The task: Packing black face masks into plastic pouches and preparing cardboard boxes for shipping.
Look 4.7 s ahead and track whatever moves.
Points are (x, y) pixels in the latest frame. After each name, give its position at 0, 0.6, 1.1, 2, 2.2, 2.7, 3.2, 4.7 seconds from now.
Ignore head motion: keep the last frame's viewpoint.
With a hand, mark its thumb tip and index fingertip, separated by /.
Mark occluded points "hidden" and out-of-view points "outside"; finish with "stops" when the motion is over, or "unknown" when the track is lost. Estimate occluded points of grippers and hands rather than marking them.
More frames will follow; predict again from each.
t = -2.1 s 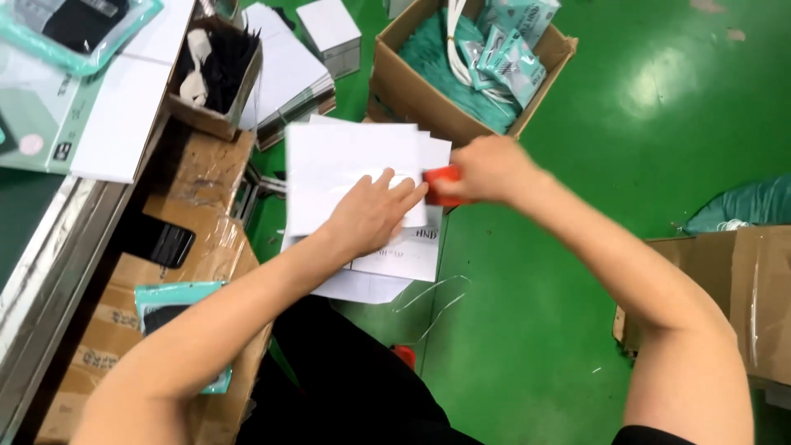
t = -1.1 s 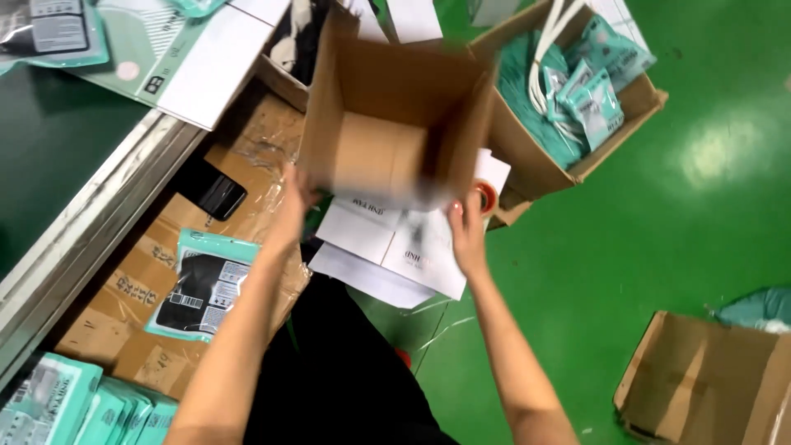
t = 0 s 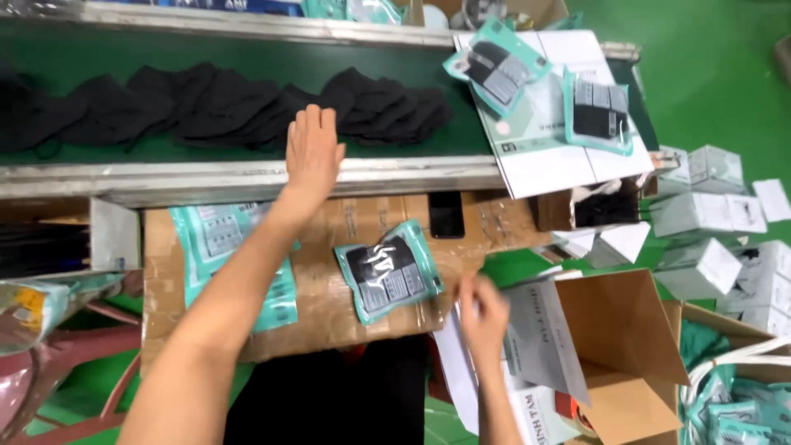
stack of black masks: (377, 109) (313, 80) (303, 242) (331, 283) (323, 270) (407, 256) (319, 272) (195, 288)
teal plastic pouch: (229, 232) (229, 232) (229, 232) (229, 232) (229, 232) (229, 232) (229, 232) (158, 231)
left hand: (340, 150)/(338, 129) (328, 134)/(329, 91) (318, 268)/(296, 217) (348, 299)/(329, 246) (343, 303)/(311, 241) (323, 281)/(317, 268) (337, 305)/(302, 243) (221, 278)/(209, 272)
right hand: (463, 286)/(462, 282) (367, 118)/(411, 88) (328, 268)/(354, 212) (340, 303)/(354, 242) (342, 297)/(365, 249) (433, 268)/(446, 253) (339, 296)/(375, 239) (269, 253)/(280, 237)

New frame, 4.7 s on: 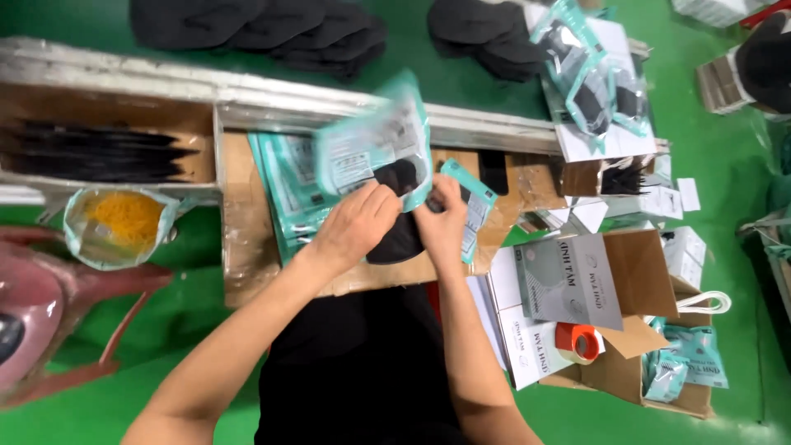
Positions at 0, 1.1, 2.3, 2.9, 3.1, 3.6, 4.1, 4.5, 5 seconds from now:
filled teal mask pouch: (467, 204) (467, 204) (455, 215) (589, 320) (536, 320) hidden hidden hidden hidden
filled teal mask pouch: (628, 101) (628, 101) hidden hidden hidden (654, 118) (614, 120) (563, 123) (590, 93)
filled teal mask pouch: (562, 44) (562, 44) (562, 44) (562, 44) (562, 44) (562, 44) (581, 69) (594, 66) (540, 87)
filled teal mask pouch: (590, 94) (590, 94) (590, 94) (590, 94) (590, 94) (609, 132) (547, 112) stops
stack of black masks: (398, 213) (468, 205) (463, 216) (607, 319) (553, 317) (598, 300) hidden hidden hidden
teal plastic pouch: (373, 146) (468, 195) (472, 219) (612, 315) (552, 312) (632, 280) stops
left hand: (384, 208)/(386, 200) (458, 225)/(461, 203) (450, 204)/(439, 192) (581, 350)/(592, 339) (598, 343)/(610, 330) (583, 126)/(570, 113) (570, 59)/(564, 43) (593, 55)/(572, 66) (518, 108)/(513, 107)
right hand: (409, 194)/(423, 180) (456, 227)/(465, 215) (469, 230)/(497, 223) (608, 317)/(606, 305) (544, 312)/(546, 302) (633, 154)/(646, 115) (641, 137)/(626, 148) (586, 119)/(580, 125) (619, 93)/(605, 98)

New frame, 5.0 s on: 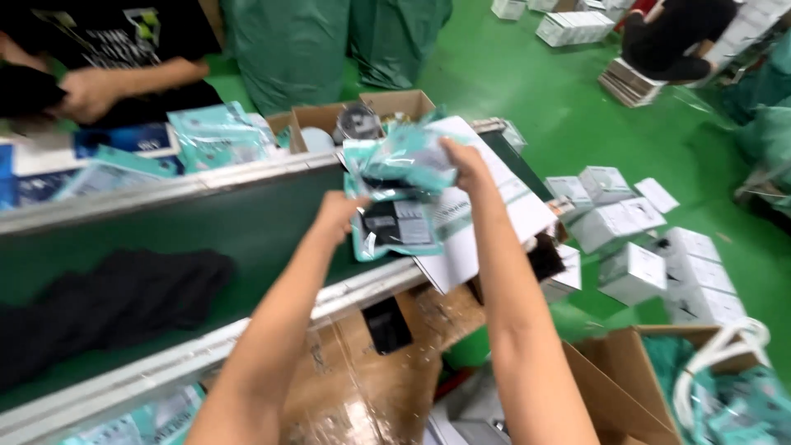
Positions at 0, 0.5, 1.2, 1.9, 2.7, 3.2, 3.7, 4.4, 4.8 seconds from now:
filled teal mask pouch: (412, 158) (394, 195) (345, 367) (573, 324) (532, 344) stops
filled teal mask pouch: (374, 171) (357, 207) (350, 348) (567, 316) hidden hidden hidden hidden hidden
filled teal mask pouch: (395, 227) (395, 231) (352, 336) (571, 334) hidden hidden hidden hidden hidden
stack of black masks: (167, 287) (167, 287) (167, 287) (322, 230) (382, 259) (333, 388) (287, 391) outside outside
left hand: (366, 201)/(363, 201) (351, 176)/(357, 176) (295, 376)/(295, 322) (297, 237)/(287, 199) (306, 262)/(325, 236) (347, 394)/(334, 351) (335, 381)/(293, 344) (188, 387)/(190, 379) (230, 419)/(212, 386)
right hand: (442, 140)/(437, 147) (425, 183)/(428, 187) (351, 381)/(363, 342) (601, 340)/(588, 314) (535, 385)/(527, 339) (380, 397)/(401, 316) (370, 351)/(375, 321) (282, 344)/(280, 336) (313, 307)/(309, 293)

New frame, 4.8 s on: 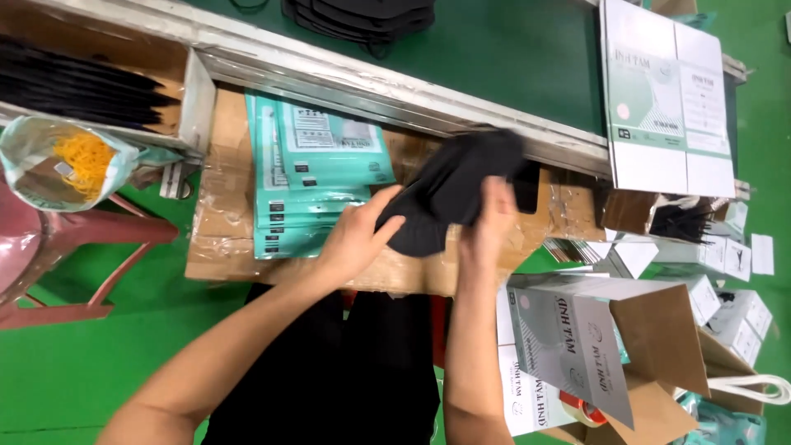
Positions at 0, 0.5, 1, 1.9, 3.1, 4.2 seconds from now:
stack of black masks: (451, 189) (484, 230) (401, 204) (440, 229) (453, 277) (693, 394)
teal plastic pouch: (331, 146) (331, 146) (329, 157) (429, 177) (474, 267) (695, 385)
stack of black masks: hidden hidden hidden (399, 39) (399, 39) (347, 16)
left hand: (402, 222)/(396, 188) (378, 188)/(381, 180) (340, 172)/(349, 168) (425, 226)/(413, 212) (444, 230)/(440, 230) (338, 29)/outside
right hand: (497, 186)/(493, 173) (491, 244)/(514, 228) (434, 205)/(432, 191) (452, 235)/(462, 215) (533, 255)/(533, 250) (632, 389)/(633, 374)

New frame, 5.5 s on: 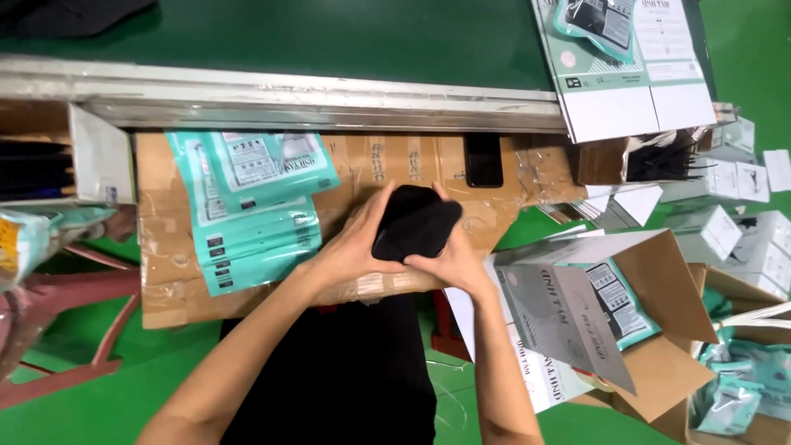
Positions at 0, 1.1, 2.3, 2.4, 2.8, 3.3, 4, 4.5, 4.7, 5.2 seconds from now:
stack of black masks: (415, 224) (424, 227) (352, 233) (354, 231) (380, 233) (392, 169) (389, 289) (428, 289) hidden hidden
teal plastic pouch: (274, 163) (274, 163) (289, 181) (328, 183) (340, 167) (365, 176) (404, 282) (455, 287) (487, 295) (614, 326)
left hand: (404, 269)/(387, 178) (407, 246)/(394, 191) (300, 200)/(303, 195) (316, 200)/(310, 201) (343, 218)/(346, 204) (397, 279)/(400, 270) (363, 234)/(358, 233) (361, 192)/(366, 173) (196, 25)/outside (308, 53)/(306, 12)
right hand: (415, 255)/(434, 194) (425, 244)/(440, 213) (358, 220)/(365, 211) (360, 222)/(374, 215) (398, 220)/(412, 195) (406, 230)/(399, 228) (471, 234)/(471, 231) (488, 309)/(505, 292) unknown

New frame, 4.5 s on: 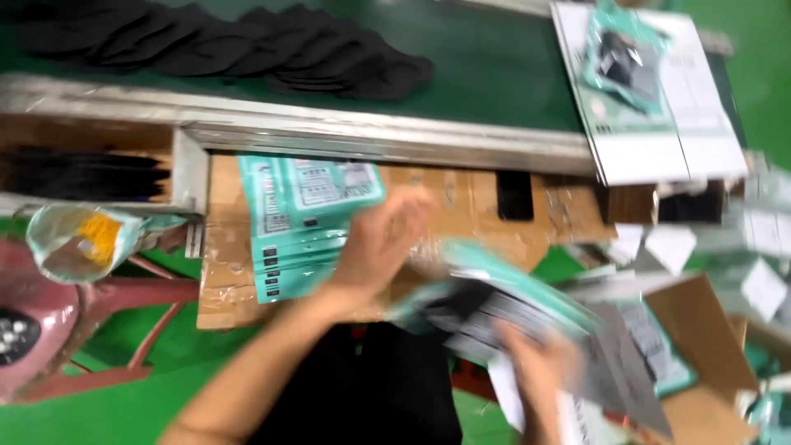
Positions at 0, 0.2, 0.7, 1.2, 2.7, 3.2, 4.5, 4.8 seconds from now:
teal plastic pouch: (492, 309) (526, 316) (659, 346) (659, 346) (659, 346) (659, 346) hidden hidden
stack of black masks: (340, 59) (340, 59) (341, 68) (484, 227) (453, 247) (371, 227) (334, 213) (348, 198)
teal plastic pouch: (331, 185) (331, 185) (331, 185) (331, 185) (331, 185) (330, 187) (190, 282) (246, 241)
left hand: (415, 212)/(419, 195) (283, 74)/(273, 35) (364, 94)/(366, 60) (456, 241)/(466, 203) (405, 251)/(402, 212) (344, 205)/(347, 200) (302, 283)/(305, 262) (374, 325)/(383, 313)

